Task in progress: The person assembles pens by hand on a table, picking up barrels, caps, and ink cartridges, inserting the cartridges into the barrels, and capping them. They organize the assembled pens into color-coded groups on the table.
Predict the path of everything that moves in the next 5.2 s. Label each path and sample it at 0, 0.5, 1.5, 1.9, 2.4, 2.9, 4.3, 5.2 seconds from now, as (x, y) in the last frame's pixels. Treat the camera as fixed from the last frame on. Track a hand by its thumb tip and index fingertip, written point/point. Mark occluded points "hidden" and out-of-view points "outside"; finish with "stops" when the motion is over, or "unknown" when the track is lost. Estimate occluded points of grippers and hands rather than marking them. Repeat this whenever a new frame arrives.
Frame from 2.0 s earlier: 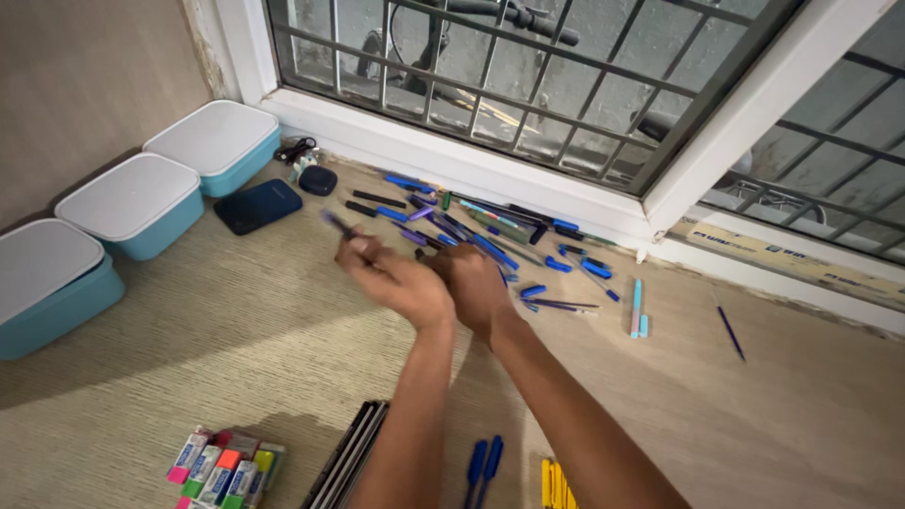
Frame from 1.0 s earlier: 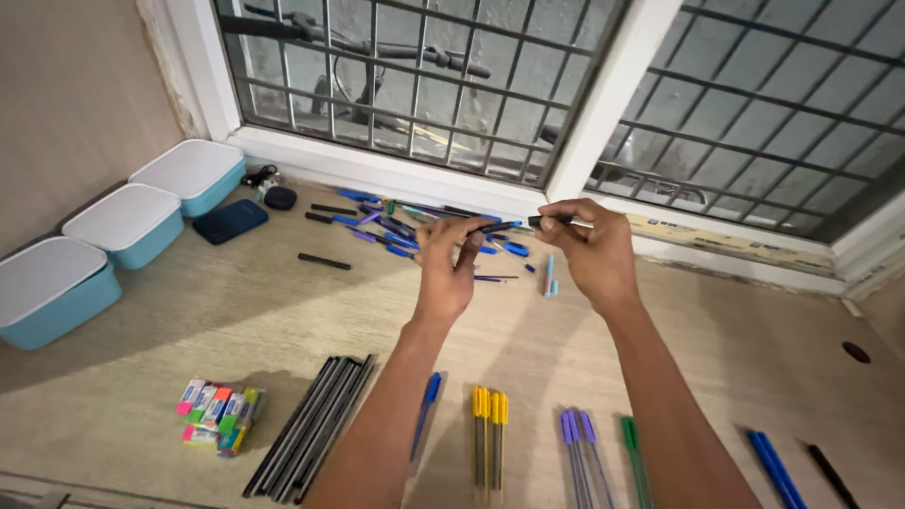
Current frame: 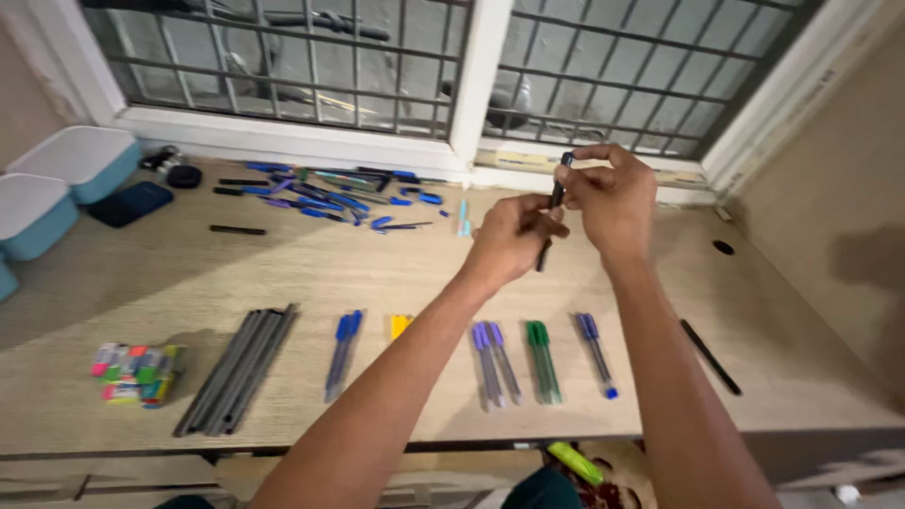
black pen: (552, 219) (685, 282) (719, 346) (715, 344) (720, 349) (726, 355) hidden hidden
black pen cap: (563, 170) (677, 240) (708, 329) (708, 329) (708, 329) (707, 329) hidden hidden
black pen barrel: (238, 229) (238, 229) (238, 229) (238, 229) (238, 229) (238, 229) (237, 233) (339, 213)
left hand: (560, 214)/(566, 209) (677, 253)/(670, 219) (688, 334)/(691, 324) (691, 315)/(691, 318) (676, 292)/(683, 286) (572, 237)/(592, 235) (239, 229)/(235, 217) (339, 213)/(341, 215)
right hand: (561, 170)/(575, 160) (688, 255)/(678, 244) (721, 361)/(729, 352) (711, 360)/(717, 348) (707, 311)/(701, 302) (600, 241)/(595, 237) (367, 250)/(362, 241) (346, 221)/(335, 201)

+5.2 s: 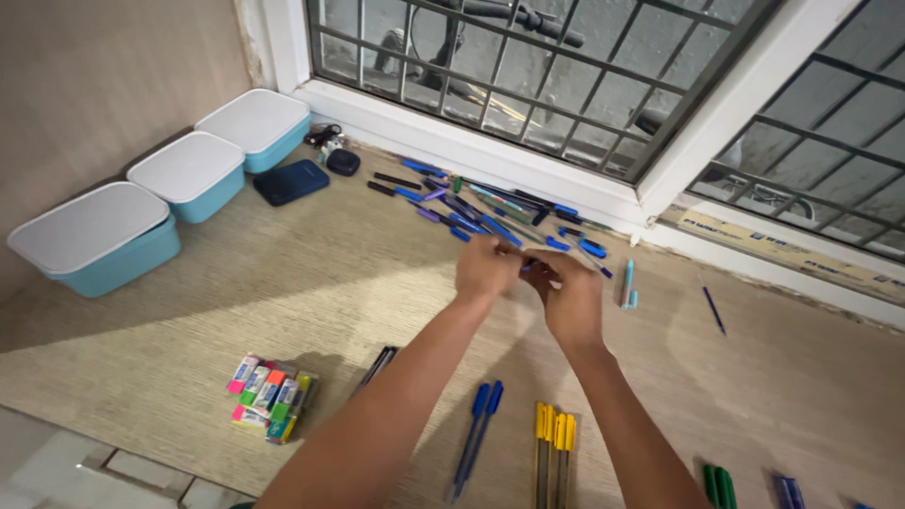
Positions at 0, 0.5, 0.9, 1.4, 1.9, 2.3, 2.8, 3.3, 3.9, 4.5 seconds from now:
black pen barrel: (515, 254) (550, 233) (524, 235) (473, 224) (465, 226) (473, 225) (517, 240) (537, 249) (536, 252) (537, 240)
thin ink refill: hidden hidden hidden hidden hidden hidden (587, 232) (587, 262) (575, 264) (554, 226)
left hand: (517, 256)/(517, 257) (559, 235)/(558, 244) (522, 244)/(527, 252) (483, 233)/(470, 222) (477, 231)/(468, 225) (480, 232)/(476, 226) (528, 237)/(524, 231) (535, 255)/(541, 245) (526, 264)/(544, 249) (538, 237)/(537, 230)
right hand: (531, 275)/(528, 249) (568, 268)/(563, 253) (538, 278)/(532, 265) (490, 234)/(485, 222) (470, 228)/(468, 222) (482, 239)/(486, 223) (606, 251)/(613, 247) (603, 271)/(599, 275) (594, 269)/(590, 274) (615, 270)/(623, 256)

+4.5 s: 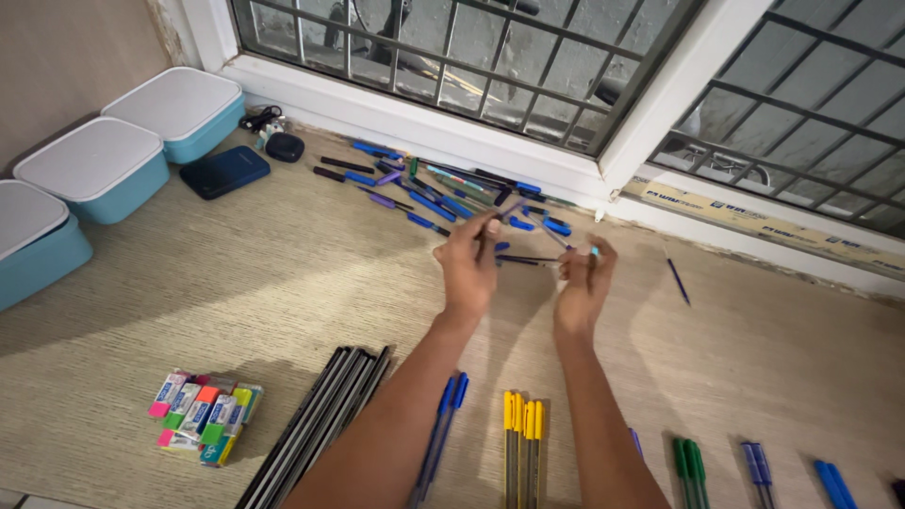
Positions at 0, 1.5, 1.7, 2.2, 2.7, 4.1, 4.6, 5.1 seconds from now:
black pen barrel: (489, 225) (478, 205) (495, 199) (486, 222) (489, 230) (509, 236) stops
thin ink refill: (512, 208) (500, 174) (513, 182) (519, 219) (522, 231) hidden hidden hidden
left hand: (496, 221)/(494, 213) (476, 222)/(480, 198) (482, 231)/(491, 194) (503, 222)/(498, 216) (502, 233)/(507, 221) (501, 242)/(513, 232) stops
right hand: (580, 250)/(586, 235) (568, 217)/(560, 215) (565, 215)/(565, 206) (549, 234)/(548, 226) (551, 243)/(551, 236) (531, 238)/(532, 238) (547, 244)/(538, 237) (535, 241)/(534, 245)

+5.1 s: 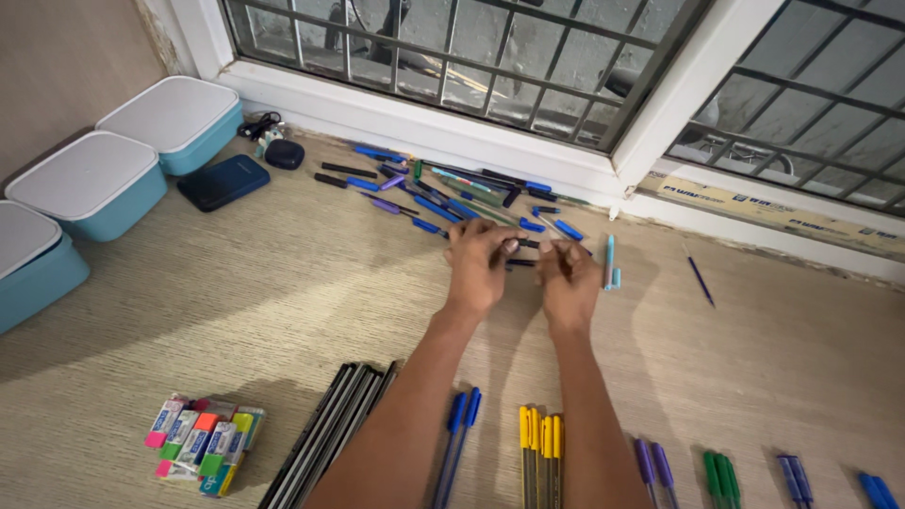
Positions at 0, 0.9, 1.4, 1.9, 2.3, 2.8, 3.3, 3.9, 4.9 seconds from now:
black pen barrel: (520, 243) (524, 244) (527, 247) (512, 223) (518, 237) (542, 239) (393, 178) (340, 195) (487, 215)
black pen cap: (330, 180) (330, 180) (330, 180) (330, 180) (330, 180) (330, 180) (330, 180) (330, 180) (542, 221)
left hand: (511, 247)/(523, 235) (509, 250)/(526, 236) (519, 249)/(529, 240) (478, 208)/(462, 189) (489, 213)/(497, 232) (517, 241)/(515, 233) (388, 210)/(387, 201) (355, 219)/(346, 210) (490, 208)/(481, 201)
right hand: (545, 246)/(544, 250) (558, 249)/(552, 251) (549, 244)/(548, 260) (557, 243)/(552, 246) (553, 244)/(548, 244) (572, 240)/(575, 228) (506, 236)/(504, 227) (360, 190)/(349, 187) (547, 213)/(545, 222)

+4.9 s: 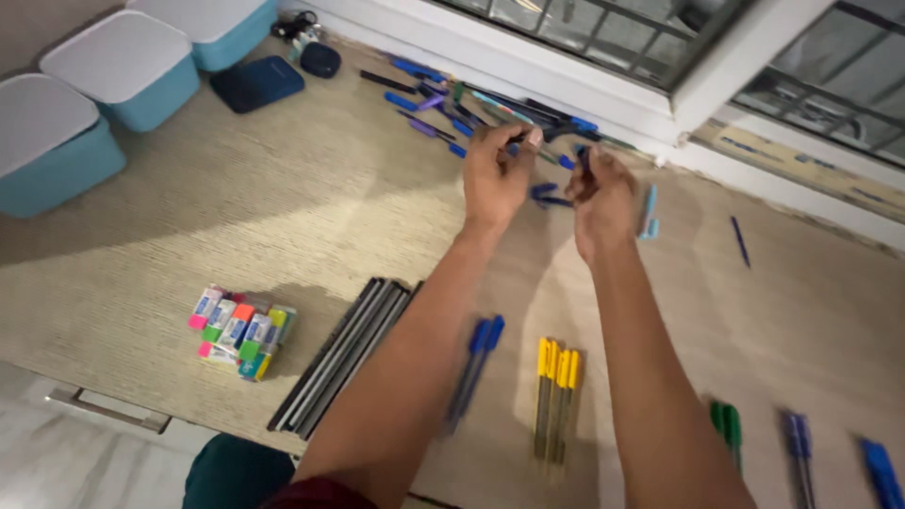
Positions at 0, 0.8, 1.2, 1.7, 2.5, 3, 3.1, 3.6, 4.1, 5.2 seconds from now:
black pen barrel: (532, 144) (562, 177) (565, 180) (561, 183) (669, 199) outside outside outside outside outside
black pen cap: (585, 160) (609, 194) (605, 197) (591, 191) (708, 202) outside outside outside outside outside
left hand: (536, 137)/(527, 129) (550, 177)/(548, 162) (548, 180)/(548, 165) (554, 182)/(554, 167) (630, 204)/(646, 193) outside outside outside outside (801, 298)/(812, 294)
right hand: (593, 151)/(590, 161) (612, 187)/(606, 185) (597, 191)/(603, 184) (588, 191)/(585, 181) (689, 202)/(730, 183) outside outside outside outside (835, 300)/(813, 296)

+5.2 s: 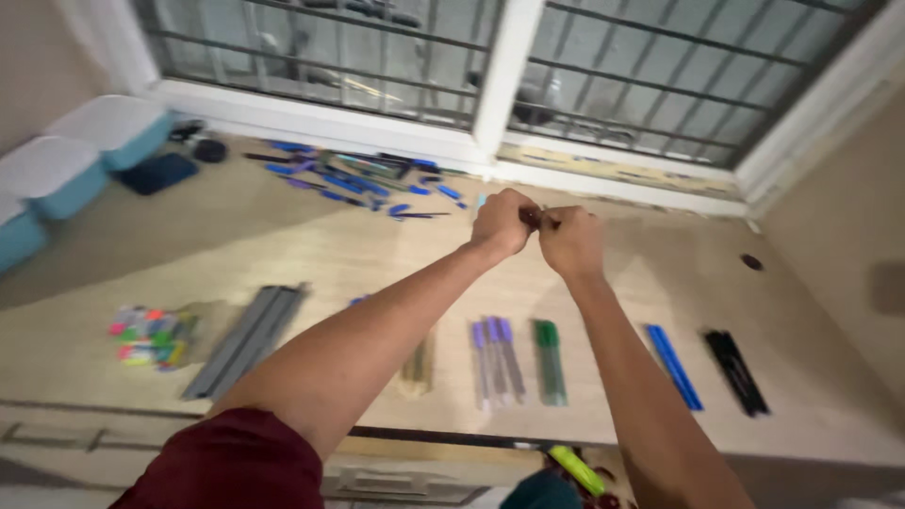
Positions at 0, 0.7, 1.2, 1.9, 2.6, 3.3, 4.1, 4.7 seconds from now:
green pen: (378, 181) (378, 181) (378, 181) (365, 171) (336, 166) (238, 141) (296, 134) (329, 150)
green pen cap: (318, 158) (318, 158) (318, 158) (318, 158) (318, 158) (313, 152) (326, 109) (352, 131)
left hand: (532, 222)/(540, 220) (347, 225)/(352, 218) (333, 206)/(333, 185) (339, 194)/(339, 184) (333, 188)/(340, 178) (233, 144)/(235, 140) (284, 138)/(287, 133) (315, 157)/(317, 160)
right hand: (546, 217)/(541, 221) (407, 245)/(407, 235) (387, 225)/(387, 214) (386, 186)/(381, 179) (356, 177)/(355, 169) (308, 158)/(321, 158) (323, 111)/(334, 103) (344, 139)/(351, 120)

